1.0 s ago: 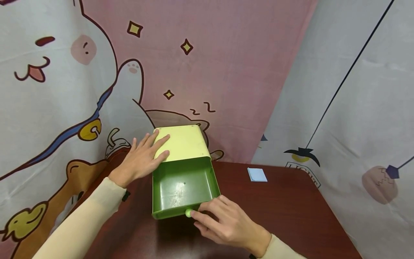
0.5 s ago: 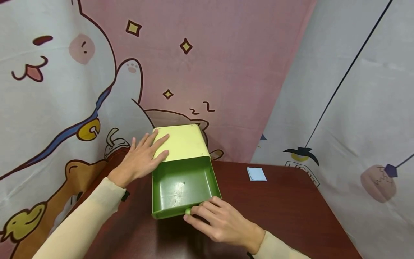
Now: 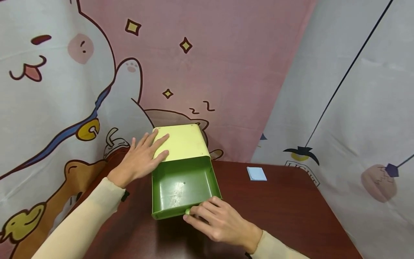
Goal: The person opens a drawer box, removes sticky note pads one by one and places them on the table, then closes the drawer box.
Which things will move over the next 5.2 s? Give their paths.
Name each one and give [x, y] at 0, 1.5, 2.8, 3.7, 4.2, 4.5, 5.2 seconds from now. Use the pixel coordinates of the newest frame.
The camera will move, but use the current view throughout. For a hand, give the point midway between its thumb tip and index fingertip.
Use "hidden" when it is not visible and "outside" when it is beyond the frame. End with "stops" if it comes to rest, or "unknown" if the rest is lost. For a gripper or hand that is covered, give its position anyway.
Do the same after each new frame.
green drawer with round knob: [184, 191] [181, 185] [180, 175] [178, 169] [178, 165] stops
right hand: [193, 219] [189, 204] [189, 184] [187, 176] [186, 173] [186, 172] [186, 177]

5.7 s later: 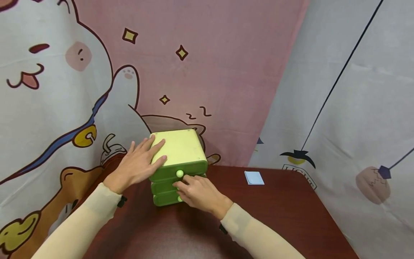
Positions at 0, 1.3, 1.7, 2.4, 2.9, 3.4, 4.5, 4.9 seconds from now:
green drawer with round knob: [171, 186] [171, 185] [171, 186] [172, 189] [173, 191] [175, 193] [179, 198] [180, 200]
right hand: [180, 190] [182, 190] [183, 189] [183, 193] [184, 196] [186, 200] [188, 210] [188, 212]

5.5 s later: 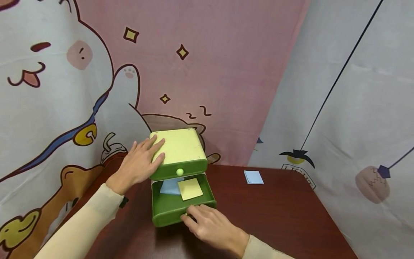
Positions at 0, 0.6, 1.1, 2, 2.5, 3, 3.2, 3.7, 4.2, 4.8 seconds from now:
yellow sticky note pad: [190, 189] [190, 189] [190, 189] [190, 189] [190, 189] [190, 200] [189, 202] stops
right hand: [190, 218] [191, 226] [190, 234] [193, 238] [191, 212] [189, 203] [188, 204] [189, 204] [189, 203] [188, 207]

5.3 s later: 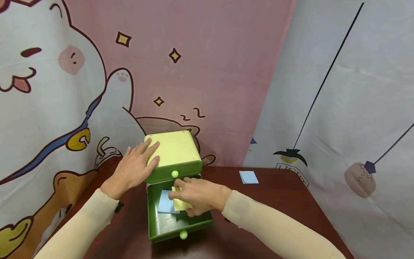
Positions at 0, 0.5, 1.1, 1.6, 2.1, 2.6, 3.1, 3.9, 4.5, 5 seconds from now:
yellow sticky note pad: [182, 200] [187, 194] [199, 190] [214, 188] [227, 185] [235, 181] [242, 179] [247, 179] [250, 181] [250, 184]
right hand: [183, 206] [186, 201] [198, 195] [213, 190] [228, 185] [236, 181] [242, 178] [249, 178] [254, 179] [253, 186]

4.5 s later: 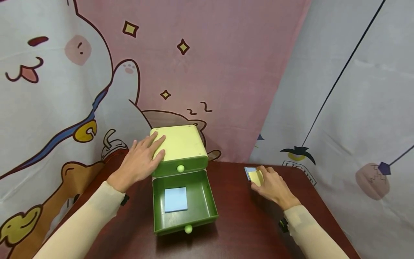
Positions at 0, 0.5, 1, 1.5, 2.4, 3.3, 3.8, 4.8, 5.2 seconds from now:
yellow sticky note pad: [256, 178] [256, 181] [255, 183] [255, 185] [255, 184] [262, 187] stops
right hand: [260, 176] [259, 183] [260, 188] [261, 190] [260, 187] [252, 177] [243, 175] [221, 177] [212, 180]

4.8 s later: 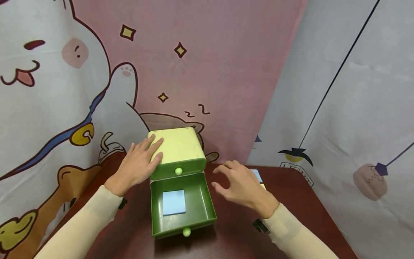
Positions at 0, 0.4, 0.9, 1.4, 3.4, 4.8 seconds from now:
right hand: [219, 179] [210, 182] [199, 188] [189, 195] [173, 211] [172, 213]

